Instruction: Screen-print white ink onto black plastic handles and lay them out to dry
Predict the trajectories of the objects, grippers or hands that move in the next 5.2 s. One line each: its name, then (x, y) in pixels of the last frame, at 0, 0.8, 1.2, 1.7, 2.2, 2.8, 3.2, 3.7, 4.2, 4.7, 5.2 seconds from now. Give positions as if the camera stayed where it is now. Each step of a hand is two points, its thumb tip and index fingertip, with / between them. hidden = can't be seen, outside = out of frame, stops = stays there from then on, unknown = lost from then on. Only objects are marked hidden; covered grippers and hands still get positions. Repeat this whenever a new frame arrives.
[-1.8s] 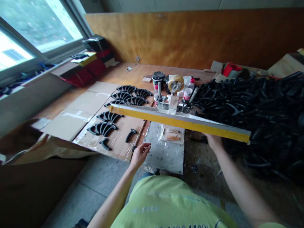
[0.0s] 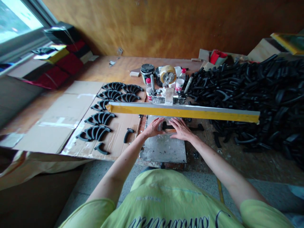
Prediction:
screen-printing frame with yellow tape: (180, 111) (180, 112) (170, 132) (166, 138) (166, 138) (167, 138) (180, 109) (183, 109) stops
black plastic handle: (169, 127) (170, 126) (170, 126) (170, 126) (170, 126) (170, 126) (170, 126) (168, 124) (161, 133) (161, 133) (154, 133)
wooden squeegee: (169, 96) (169, 96) (169, 96) (167, 111) (168, 126) (169, 104) (170, 94) stops
left hand: (164, 134)/(165, 120) (144, 112)/(146, 112) (136, 114)/(145, 116) (148, 133)/(146, 125) (148, 133)/(146, 126) (142, 125)/(146, 122) (137, 104)/(143, 102) (152, 125)/(154, 127) (160, 135)/(160, 137) (160, 135)/(160, 138) (152, 135)/(153, 135)
right hand: (171, 136)/(169, 121) (185, 120)/(185, 114) (192, 100)/(192, 96) (167, 113)/(167, 111) (168, 127)/(168, 127) (173, 102)/(173, 91) (185, 117)/(184, 115) (173, 129)/(173, 128) (157, 148)/(158, 145) (156, 148)/(158, 146) (155, 148)/(153, 144)

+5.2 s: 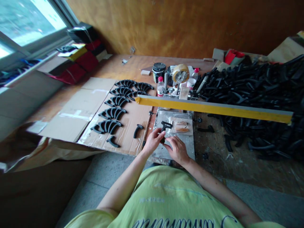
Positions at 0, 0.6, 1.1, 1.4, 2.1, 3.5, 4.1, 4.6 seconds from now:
black plastic handle: (165, 130) (135, 128) (135, 129) (135, 129) (135, 129) hidden hidden hidden
black plastic handle: (113, 142) (113, 142) (113, 139) (125, 127) (129, 128) (149, 126) (156, 125) (155, 124)
left hand: (164, 132)/(164, 132) (133, 130)/(131, 130) (119, 142)/(118, 141) (127, 132)/(129, 130) (139, 133)/(133, 131) (154, 129)/(148, 131) (159, 130)/(153, 129) (157, 129)/(152, 128)
right hand: (165, 145)/(164, 141) (169, 144)/(166, 141) (175, 141)/(173, 138) (174, 142)/(172, 140) (178, 142)/(176, 140) (180, 141)/(178, 141) (180, 144)/(178, 143) (179, 143)/(177, 143)

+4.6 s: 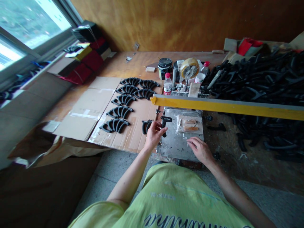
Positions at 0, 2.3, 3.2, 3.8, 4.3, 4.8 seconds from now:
black plastic handle: (165, 124) hidden (167, 141) (168, 142) (169, 140) (167, 142)
small white wiping tissue: hidden (220, 98) (174, 137) (174, 139) (195, 137) (216, 96)
left hand: (166, 128)/(161, 127) (170, 138)/(169, 138) (171, 143)/(170, 143) stops
right hand: (189, 143)/(186, 142) (226, 95)/(225, 94) (178, 143)/(169, 138) (180, 146)/(171, 141) (201, 132)/(198, 130) (215, 96)/(215, 90)

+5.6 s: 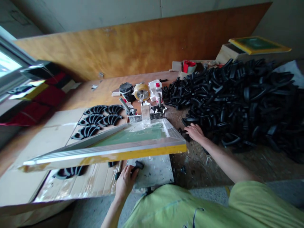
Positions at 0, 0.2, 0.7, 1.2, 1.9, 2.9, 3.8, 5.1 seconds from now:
screen-printing frame with yellow tape: (128, 141) (128, 141) (128, 141) (128, 141) (127, 167) (136, 166) (141, 140) (129, 144)
black plastic handle: (136, 167) (151, 161) (188, 145) stops
black plastic handle: (183, 132) (192, 135) (162, 142) (142, 148) hidden hidden (132, 155) hidden
wooden squeegee: (146, 113) (146, 113) (146, 113) (146, 113) (146, 113) (147, 149) (144, 114) (144, 114)
roll of packing tape: (142, 92) (142, 92) (142, 92) (142, 92) (139, 90) (134, 94) (137, 94) (140, 93)
left hand: (136, 169)/(135, 170) (152, 164)/(150, 165) (166, 165)/(167, 161) (129, 166)/(132, 163) (95, 153)/(113, 150) (125, 161)/(128, 153) (89, 141)/(105, 134) (144, 163)/(144, 161)
right hand: (187, 132)/(184, 130) (192, 137)/(193, 133) (170, 144)/(166, 140) (152, 147)/(147, 143) (170, 130)/(167, 126) (149, 149)/(147, 150) (168, 121)/(168, 120) (167, 112)/(164, 113)

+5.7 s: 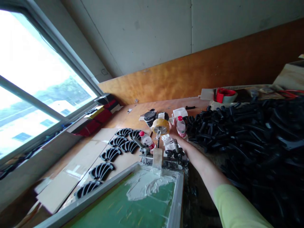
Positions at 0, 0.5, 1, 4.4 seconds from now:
folded white paper tissue: hidden (172, 108) (208, 154) outside

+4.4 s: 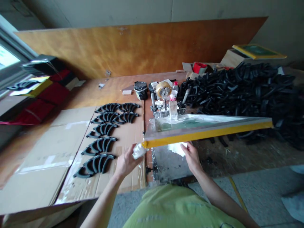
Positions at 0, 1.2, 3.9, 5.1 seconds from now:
folded white paper tissue: (177, 148) (185, 153) hidden (184, 106)
clear plastic bottle with red label: hidden (140, 170) (147, 107) (147, 107)
red bottle cap: hidden (176, 149) (145, 98) (145, 98)
right hand: (181, 145)/(180, 143) (187, 149)/(183, 146) (173, 129)/(173, 128) (186, 108)/(183, 106)

